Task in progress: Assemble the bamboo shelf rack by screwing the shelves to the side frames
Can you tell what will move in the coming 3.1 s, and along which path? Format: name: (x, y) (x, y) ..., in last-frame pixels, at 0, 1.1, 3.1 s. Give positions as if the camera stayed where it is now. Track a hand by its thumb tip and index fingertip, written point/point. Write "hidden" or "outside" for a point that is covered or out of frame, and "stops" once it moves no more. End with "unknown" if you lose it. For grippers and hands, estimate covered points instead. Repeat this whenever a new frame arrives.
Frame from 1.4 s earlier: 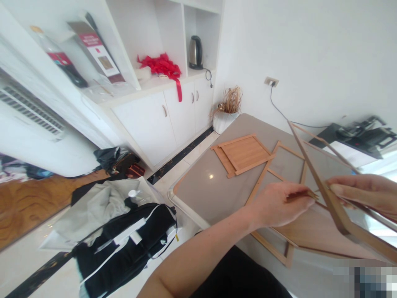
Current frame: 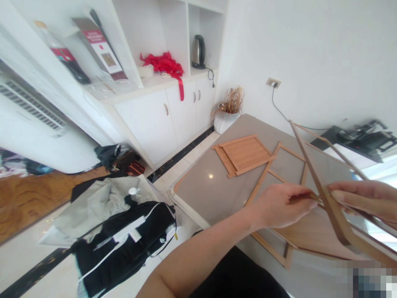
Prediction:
bamboo ladder-shaped side frame: (346, 187) (387, 203) outside
bamboo shelf panel: (324, 233) (390, 257) outside
left hand: (318, 204)/(327, 200) (333, 197)/(348, 214) (344, 208)/(342, 195)

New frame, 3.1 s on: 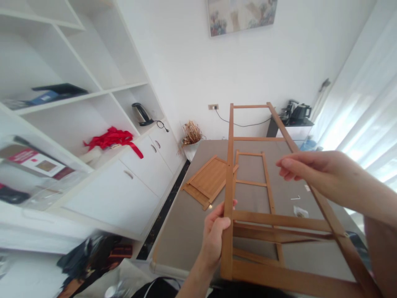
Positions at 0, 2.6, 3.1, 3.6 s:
bamboo shelf panel: (282, 234) (280, 230) (278, 228) (280, 225)
metal hex key: (296, 198) (374, 208) outside (369, 233)
left hand: (229, 220)/(235, 205) (235, 211)/(233, 202) stops
right hand: (293, 161)/(288, 168) (392, 215)/(390, 235) outside (382, 232)/(377, 240)

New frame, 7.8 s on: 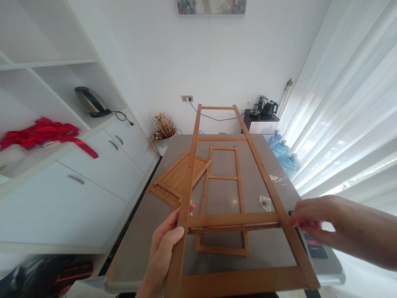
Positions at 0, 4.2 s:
right hand: (309, 227)/(298, 239) (289, 218)/(271, 211)

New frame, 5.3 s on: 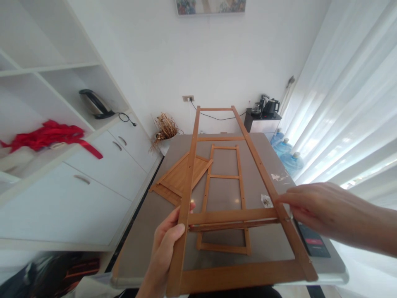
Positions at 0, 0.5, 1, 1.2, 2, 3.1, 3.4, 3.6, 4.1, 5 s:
bamboo shelf panel: (233, 225) (234, 225) (232, 225) (233, 225) (233, 222) (232, 224) (232, 223) (232, 223) (231, 223) (224, 242)
metal hex key: hidden (296, 222) (288, 235) (288, 230) (288, 208) hidden hidden hidden hidden hidden
left hand: (186, 222)/(191, 207) (186, 221)/(192, 206) (186, 222)/(192, 205) (186, 222)/(192, 206) (188, 219)/(194, 203) (187, 218)/(192, 203) (186, 219)/(192, 203) (185, 218)/(191, 203) (186, 218)/(192, 202) (178, 225)/(191, 208)

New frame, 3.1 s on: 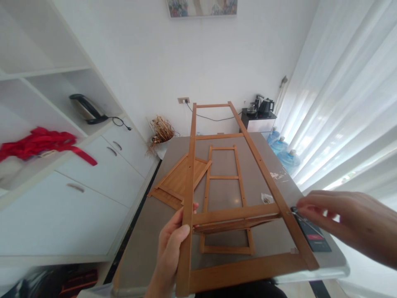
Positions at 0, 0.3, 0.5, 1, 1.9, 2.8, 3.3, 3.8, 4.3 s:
bamboo ladder-shaped side frame: (231, 184) (231, 183) (231, 183) (230, 184) (227, 189) (215, 190) (212, 191) stops
bamboo shelf panel: (236, 225) (236, 224) (236, 224) (235, 224) (230, 244) (213, 247) (207, 251) (198, 255) (205, 259)
small metal screw: hidden hidden hidden hidden (184, 216) (174, 239) (169, 241) (176, 239) hidden
left hand: (190, 223)/(194, 207) (189, 223)/(194, 206) (188, 223)/(193, 206) (189, 222)/(194, 205) (181, 230)/(193, 211) (182, 241)/(192, 213) (181, 241)/(191, 215) (185, 243)/(190, 222) (182, 244)/(184, 239)

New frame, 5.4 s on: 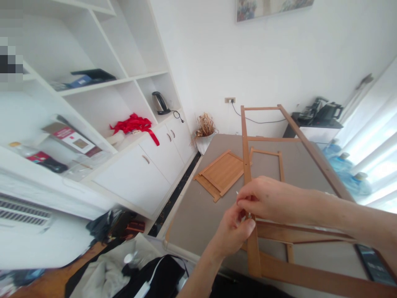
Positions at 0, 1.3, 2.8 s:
metal hex key: (239, 197) (239, 215) (254, 235)
left hand: (253, 223)/(259, 215) (257, 215)/(260, 222) (256, 225)/(257, 217)
right hand: (249, 207)/(246, 218) (258, 214)/(257, 224) (263, 221)/(261, 231)

